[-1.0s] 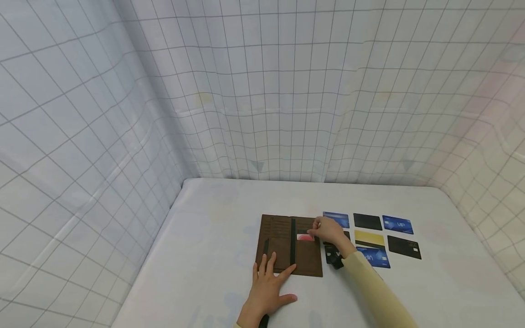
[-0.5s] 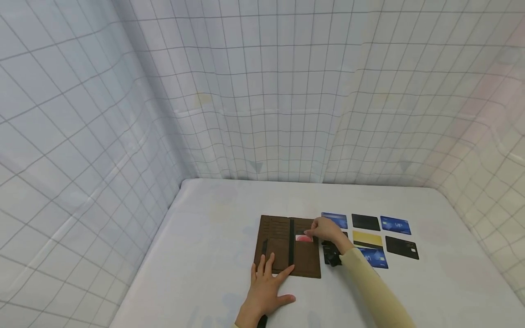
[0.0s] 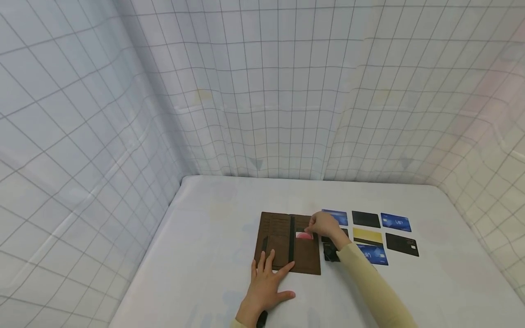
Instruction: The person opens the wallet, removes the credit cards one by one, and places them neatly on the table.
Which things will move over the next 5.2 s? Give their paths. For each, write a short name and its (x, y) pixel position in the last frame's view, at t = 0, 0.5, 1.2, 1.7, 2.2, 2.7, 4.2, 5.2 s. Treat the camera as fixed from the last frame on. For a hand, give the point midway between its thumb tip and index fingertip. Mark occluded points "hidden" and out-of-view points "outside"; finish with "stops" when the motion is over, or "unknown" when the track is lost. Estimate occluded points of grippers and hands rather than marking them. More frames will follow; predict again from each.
right hand: (300, 230) (300, 230) (298, 230) (299, 226) (298, 230) (298, 228) (302, 220) (311, 215)

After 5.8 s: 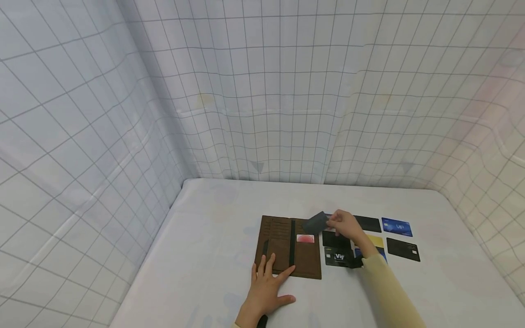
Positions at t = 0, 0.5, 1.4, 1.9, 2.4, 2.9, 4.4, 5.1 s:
plain black card: (316, 223) (321, 223) (378, 228) (403, 253) (409, 267) stops
right hand: (320, 222) (325, 223) (384, 232) (410, 259) (415, 273) (416, 275) (395, 248) (303, 238)

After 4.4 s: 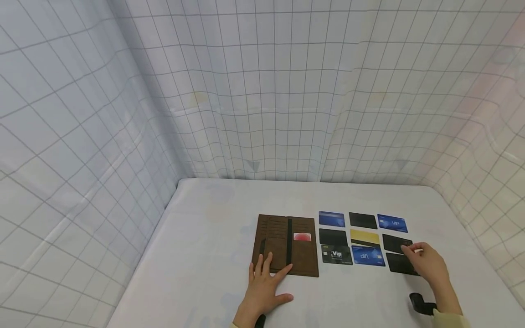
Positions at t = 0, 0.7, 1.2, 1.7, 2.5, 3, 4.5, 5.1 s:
right hand: (390, 245) (300, 236) (297, 237) (297, 238) (298, 233) (297, 235) (300, 228) (302, 221)

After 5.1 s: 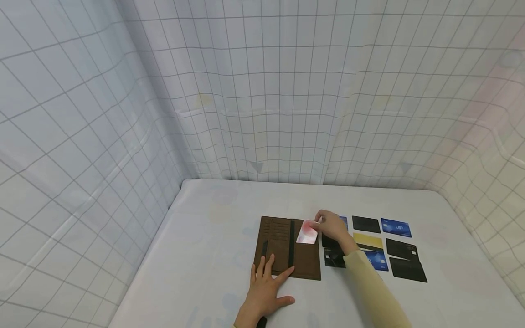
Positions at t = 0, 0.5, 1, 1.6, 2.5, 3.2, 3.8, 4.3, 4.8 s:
pink and white card: (308, 232) (311, 232) (314, 233) (316, 232) (321, 231) (330, 243) (337, 265) (344, 278) (346, 283)
right hand: (304, 223) (312, 226) (317, 230) (320, 231) (324, 232) (334, 245) (341, 267) (348, 281) (350, 287)

